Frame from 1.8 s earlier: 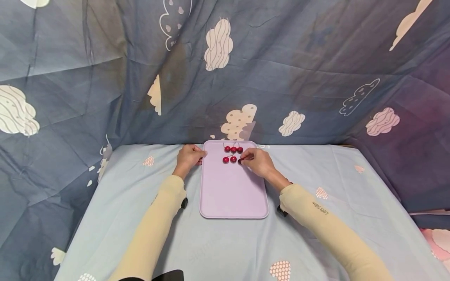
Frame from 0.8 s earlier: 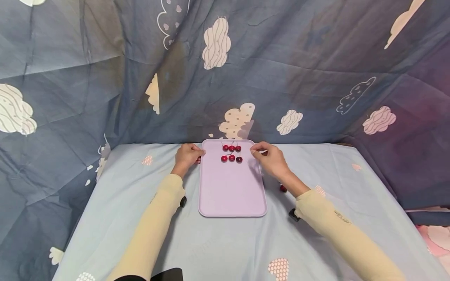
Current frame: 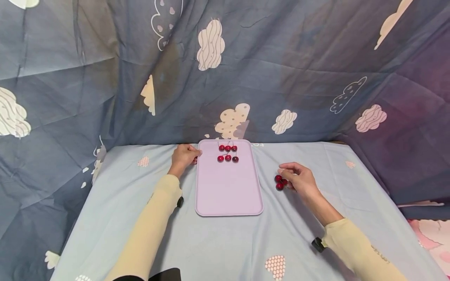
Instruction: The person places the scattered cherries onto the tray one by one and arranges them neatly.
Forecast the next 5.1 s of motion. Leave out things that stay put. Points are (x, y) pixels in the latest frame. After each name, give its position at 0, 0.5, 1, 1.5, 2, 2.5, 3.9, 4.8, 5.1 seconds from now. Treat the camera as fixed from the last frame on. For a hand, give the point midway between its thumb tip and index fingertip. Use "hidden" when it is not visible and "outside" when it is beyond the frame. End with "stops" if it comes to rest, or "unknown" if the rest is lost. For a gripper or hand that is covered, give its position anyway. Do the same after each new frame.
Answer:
red cherry: (278, 179) (277, 179) (263, 173) (248, 166) (225, 162) (220, 165) (219, 168) stops
right hand: (286, 169) (285, 174) (281, 172) (251, 168) (233, 162) (229, 166) (231, 170) stops

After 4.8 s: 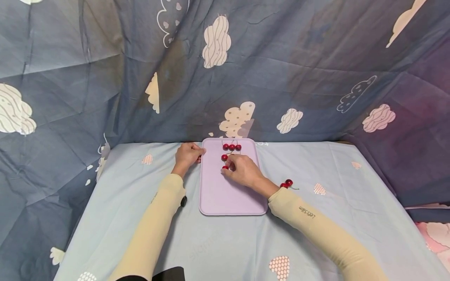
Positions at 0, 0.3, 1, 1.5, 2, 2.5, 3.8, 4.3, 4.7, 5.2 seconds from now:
red cherry: (289, 183) (289, 183) (289, 183) (289, 183) (294, 177) (300, 172) (232, 169) stops
right hand: (233, 169) (232, 169) (263, 165) (294, 174) (295, 180) (294, 173) (238, 171) (239, 171) (262, 168) (291, 176)

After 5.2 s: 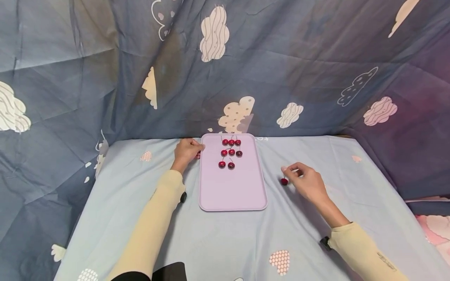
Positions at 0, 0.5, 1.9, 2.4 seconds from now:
red cherry: (284, 181) (284, 181) (244, 163) (240, 165)
right hand: (291, 171) (290, 180) (249, 164) (246, 165)

